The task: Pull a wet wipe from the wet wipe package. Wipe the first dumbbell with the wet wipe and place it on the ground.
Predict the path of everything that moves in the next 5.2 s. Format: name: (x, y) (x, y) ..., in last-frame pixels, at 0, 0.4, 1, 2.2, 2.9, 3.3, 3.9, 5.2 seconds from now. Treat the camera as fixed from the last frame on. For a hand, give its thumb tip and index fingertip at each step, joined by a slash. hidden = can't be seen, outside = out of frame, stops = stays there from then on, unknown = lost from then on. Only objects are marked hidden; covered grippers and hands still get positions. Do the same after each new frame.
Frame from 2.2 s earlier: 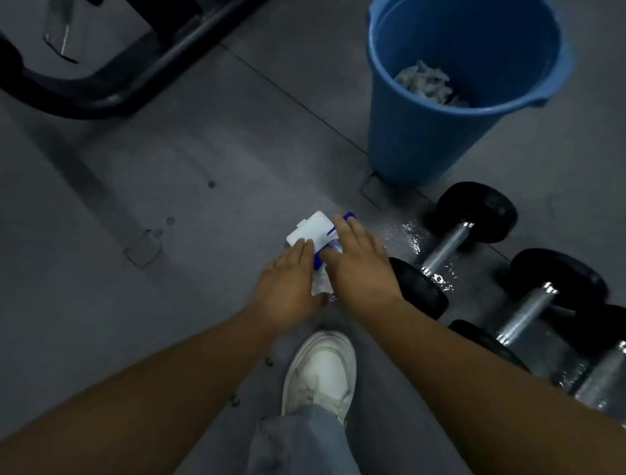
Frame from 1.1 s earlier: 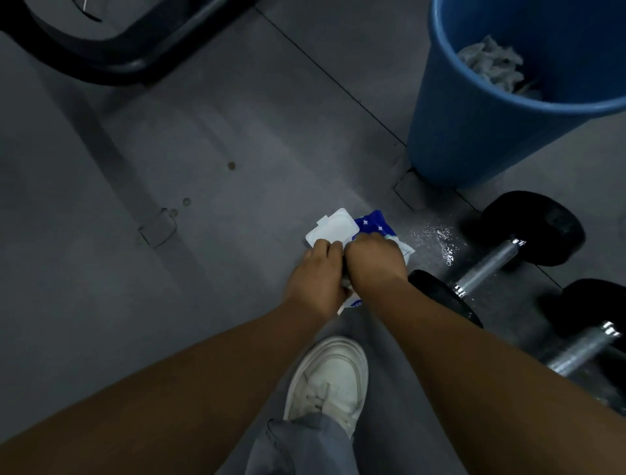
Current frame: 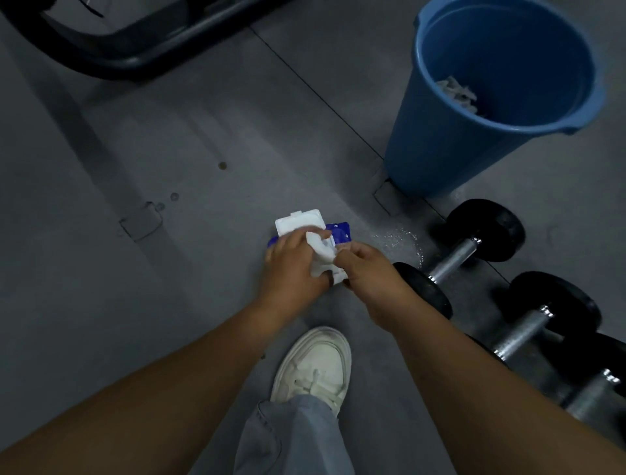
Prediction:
white wet wipe: (323, 250) (318, 246) (345, 235) (502, 238) (453, 277) (512, 377) outside (483, 455)
black dumbbell with chrome handle: (453, 260) (453, 260) (453, 260) (453, 260) (457, 262) (546, 373) outside outside
left hand: (338, 272)/(330, 241) (315, 256)/(314, 249) (302, 232)/(305, 227) (371, 250)/(356, 222) (451, 324)/(402, 260) (436, 417)/(479, 304) outside/(482, 430) (436, 472)/(501, 409)
right hand: (330, 257)/(327, 266) (333, 249)/(332, 236) (392, 220)/(385, 214) (546, 218)/(529, 207) (463, 254)/(457, 253) (527, 376)/(521, 335) outside outside/(458, 451)

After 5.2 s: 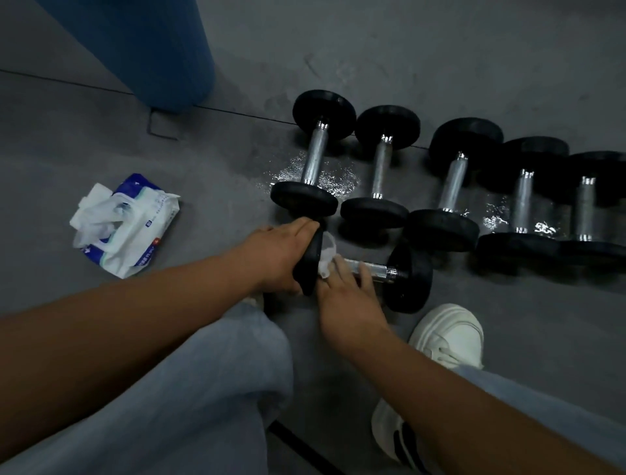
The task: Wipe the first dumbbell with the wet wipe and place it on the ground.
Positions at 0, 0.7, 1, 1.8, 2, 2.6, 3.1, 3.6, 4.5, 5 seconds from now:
white wet wipe: (327, 255) hidden hidden (329, 246) (332, 245) (341, 244) (325, 245) (325, 247) (325, 264) (395, 251)
black dumbbell with chrome handle: (362, 270) (361, 267) (361, 265) (362, 266) (363, 266) (370, 265) (369, 261) (368, 261) (363, 257) (361, 256)
right hand: (325, 298)/(316, 266) (320, 271)/(326, 233) (325, 262)/(326, 232) (328, 268)/(323, 266) (328, 265)/(323, 245) (334, 265)/(321, 254) (326, 260)/(322, 261) (328, 253)/(332, 254) (332, 262)/(325, 259) (347, 289)/(387, 258)

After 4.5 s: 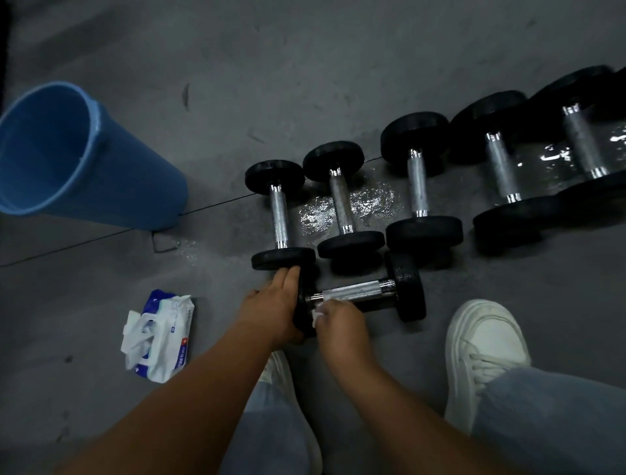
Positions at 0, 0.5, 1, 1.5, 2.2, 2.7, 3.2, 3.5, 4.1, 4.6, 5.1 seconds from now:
white wet wipe: (318, 313) (381, 275) (374, 270) (380, 296) (369, 281) (366, 298) (386, 295) hidden hidden hidden hidden
right hand: (322, 309)/(318, 308) (348, 330)/(375, 285) (365, 318)/(379, 266) (371, 294)/(378, 292) (359, 304)/(381, 271) (360, 307)/(361, 300) (356, 295)/(368, 280) (359, 289)/(362, 277) (362, 296)/(362, 281) (358, 286)/(358, 275) (355, 283)/(358, 276)

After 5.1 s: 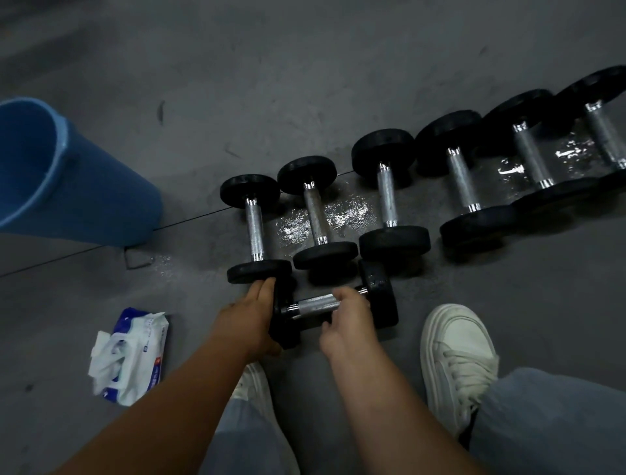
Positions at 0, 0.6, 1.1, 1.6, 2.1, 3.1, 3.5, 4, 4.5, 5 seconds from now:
white wet wipe: hidden hidden hidden (346, 283) (350, 282) (358, 313) (355, 307) (349, 276) (341, 287) (342, 304)
right hand: (330, 293)/(333, 286) (330, 297)/(332, 290) (327, 298)/(337, 288) (328, 327)/(339, 286) (340, 328)/(347, 280) (323, 322)/(341, 295) (317, 308)/(354, 290) (317, 334)/(327, 297) (336, 312)/(347, 279) (347, 319)/(352, 315)

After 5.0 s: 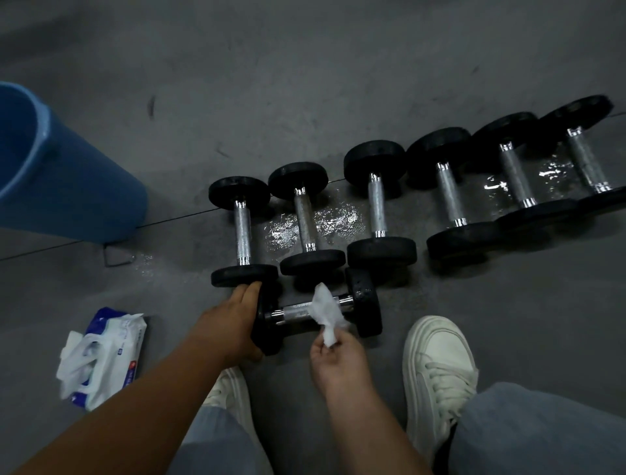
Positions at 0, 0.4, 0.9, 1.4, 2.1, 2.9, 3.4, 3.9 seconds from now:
white wet wipe: (327, 311) (328, 297) (329, 322) (277, 293) (286, 333) (297, 273) (298, 315) (304, 331)
black dumbbell with chrome handle: (311, 310) (311, 309) (311, 309) (316, 307) (314, 308) (313, 310) (314, 337) (311, 351)
left hand: (261, 358)/(259, 277) (260, 359)/(259, 278) (261, 357)/(259, 278) (263, 354)/(258, 278) (262, 357)/(258, 279) (260, 359)/(256, 279) (262, 382)/(262, 304) (271, 404)/(264, 318)
right hand: (331, 327)/(337, 323) (327, 289)/(319, 303) (330, 321)/(324, 315) (276, 315)/(269, 305) (296, 347)/(286, 344) (309, 300)/(304, 277) (310, 358)/(303, 329) (329, 374)/(317, 339)

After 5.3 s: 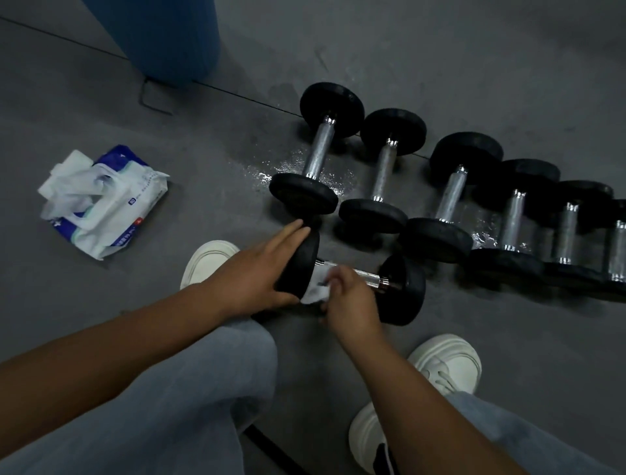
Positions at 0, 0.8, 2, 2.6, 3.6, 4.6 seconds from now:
white wet wipe: (318, 285) (338, 254) (324, 269) (331, 249) (322, 293) (314, 285)
left hand: (298, 300)/(306, 224) (298, 305)/(306, 230) (297, 311)/(304, 240) (301, 297)/(307, 227) stops
right hand: (332, 282)/(319, 272) (331, 288)/(318, 274) (344, 274)/(330, 264) (346, 269)/(338, 251) (326, 296)/(325, 291) (316, 302)/(317, 277)

